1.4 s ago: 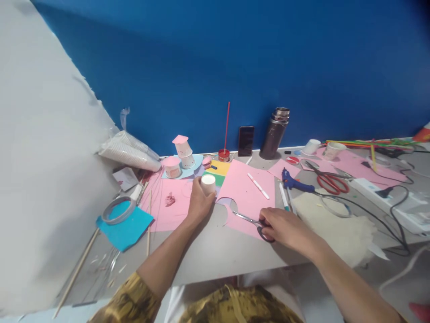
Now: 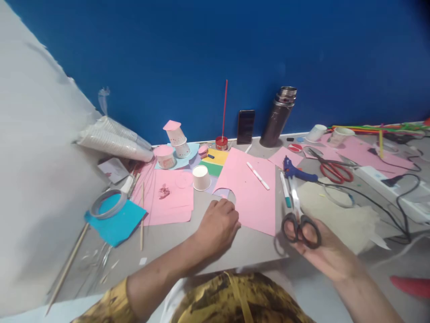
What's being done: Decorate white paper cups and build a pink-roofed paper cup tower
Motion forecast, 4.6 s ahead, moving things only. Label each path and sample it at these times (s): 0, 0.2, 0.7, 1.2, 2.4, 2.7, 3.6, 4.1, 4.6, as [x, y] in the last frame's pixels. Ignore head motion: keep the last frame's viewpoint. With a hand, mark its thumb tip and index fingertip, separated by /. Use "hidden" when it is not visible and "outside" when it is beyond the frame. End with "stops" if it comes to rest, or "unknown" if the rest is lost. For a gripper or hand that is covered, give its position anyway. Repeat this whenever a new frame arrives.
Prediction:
black-handled scissors: [298, 217] [302, 229] [273, 215] [275, 216] [273, 213] stops
pink paper circle: [182, 182] [182, 182] hidden hidden [179, 184] [177, 185] [228, 208] stops
left hand: [239, 222]/[236, 227] [243, 233]/[238, 238] [177, 191]/[176, 191] [185, 170]/[185, 157] [187, 184]/[181, 178] [186, 185]/[179, 178] [223, 210]/[223, 204] [217, 207]/[219, 201] [216, 206]/[218, 201]
right hand: [302, 228]/[294, 233] [306, 239]/[294, 245] [279, 224]/[278, 218] [278, 223]/[281, 219] stops

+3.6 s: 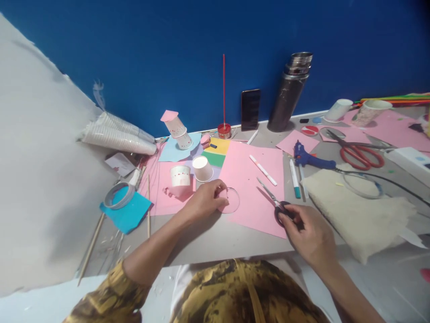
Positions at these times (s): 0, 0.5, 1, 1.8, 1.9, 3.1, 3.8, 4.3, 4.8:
pink paper circle: [228, 199] [227, 198] [227, 199] [262, 213] [262, 212] [260, 210] [256, 206] stops
left hand: [224, 201]/[224, 195] [218, 197]/[220, 191] [217, 197]/[219, 192] [250, 207]/[252, 204] [249, 206]/[252, 204] [246, 204]/[251, 204] unknown
right hand: [282, 212]/[283, 209] [283, 212]/[284, 209] [283, 212]/[285, 208] [287, 212]/[288, 207] [285, 212]/[286, 208] [276, 209]/[281, 201] [264, 206]/[275, 198] [267, 207]/[277, 198] [276, 203]/[286, 197]

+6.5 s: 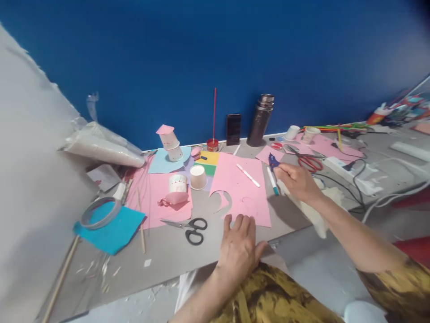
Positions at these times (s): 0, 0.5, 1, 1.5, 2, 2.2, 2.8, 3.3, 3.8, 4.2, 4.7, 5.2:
left hand: [264, 241]/[254, 220] [260, 235]/[256, 219] [263, 236]/[255, 219] [264, 237]/[255, 219] [265, 238]/[255, 221] [265, 238]/[256, 220] [265, 238]/[256, 218] [241, 223]/[246, 223] [250, 229]/[252, 218] [255, 233]/[254, 220] stops
right hand: [273, 168]/[280, 180] [282, 170]/[281, 175] [251, 179]/[253, 174] [254, 194]/[253, 197] [247, 206]/[241, 204] [260, 192]/[251, 191] [263, 210]/[252, 199] [262, 210]/[251, 201] [262, 211]/[251, 201] [262, 212]/[251, 202] [262, 211]/[251, 202] [273, 203]/[267, 199]

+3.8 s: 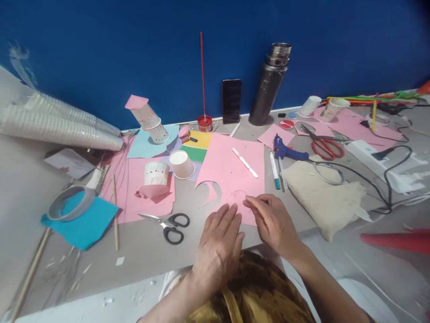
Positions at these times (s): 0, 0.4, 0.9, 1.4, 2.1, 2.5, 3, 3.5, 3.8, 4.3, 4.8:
plain white paper cup: [181, 163] [181, 163] [181, 163] [181, 163] [181, 163] [181, 163] [181, 163] [181, 163] [185, 163] [252, 186] [254, 188]
left hand: [238, 231]/[242, 217] [243, 235]/[245, 219] [246, 238]/[246, 218] [245, 235]/[247, 218] [253, 239]/[245, 218] [254, 236]/[245, 209] [259, 233]/[246, 209] [258, 233]/[245, 211] [255, 232]/[245, 213] [252, 230]/[245, 214] [235, 226]/[237, 219]
right hand: [256, 209]/[243, 197] [256, 209]/[243, 199] [256, 209]/[243, 199] [270, 202]/[263, 196] [270, 184]/[263, 181] [270, 159]/[271, 164] [256, 162]/[258, 165] [206, 166]/[203, 152] [184, 165]/[182, 148] [258, 188]/[254, 172] [260, 191]/[255, 175]

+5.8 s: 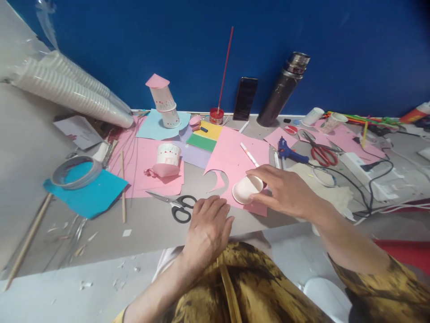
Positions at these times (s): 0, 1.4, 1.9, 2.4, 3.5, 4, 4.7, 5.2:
plain white paper cup: [247, 189] [247, 189] [267, 174] [275, 184] [248, 189] stops
pink paper circle: hidden hidden [250, 190] [242, 187] [138, 202] stops
left hand: [229, 216]/[233, 210] [227, 215]/[231, 212] [247, 197]/[245, 184] [236, 190]/[242, 182] [217, 215]/[224, 212] [227, 220]/[234, 211] stops
right hand: [251, 192]/[247, 180] [250, 195]/[247, 182] [274, 177]/[275, 163] [284, 185]/[284, 171] [252, 195]/[249, 180] stops

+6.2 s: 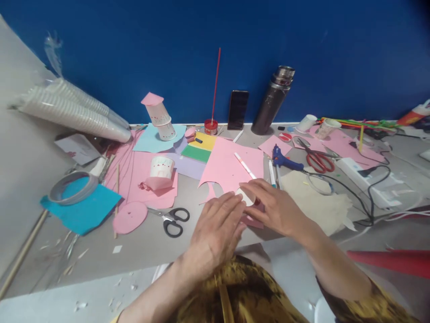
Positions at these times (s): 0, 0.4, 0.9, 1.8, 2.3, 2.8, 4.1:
white pen: [245, 166] [245, 166] [245, 166] [245, 166] [243, 163] [267, 197] [233, 197]
left hand: [240, 222]/[246, 207] [241, 214]/[252, 208] [237, 214]/[250, 207] [236, 216]/[251, 206] [238, 216]/[251, 206] [232, 200]/[237, 189] [219, 204]/[222, 196]
right hand: [244, 206]/[238, 190] [291, 172]/[285, 171] [265, 166]/[262, 170] [269, 174]/[270, 167] [250, 171]/[249, 171] [278, 198]/[269, 197] [256, 186]/[253, 195]

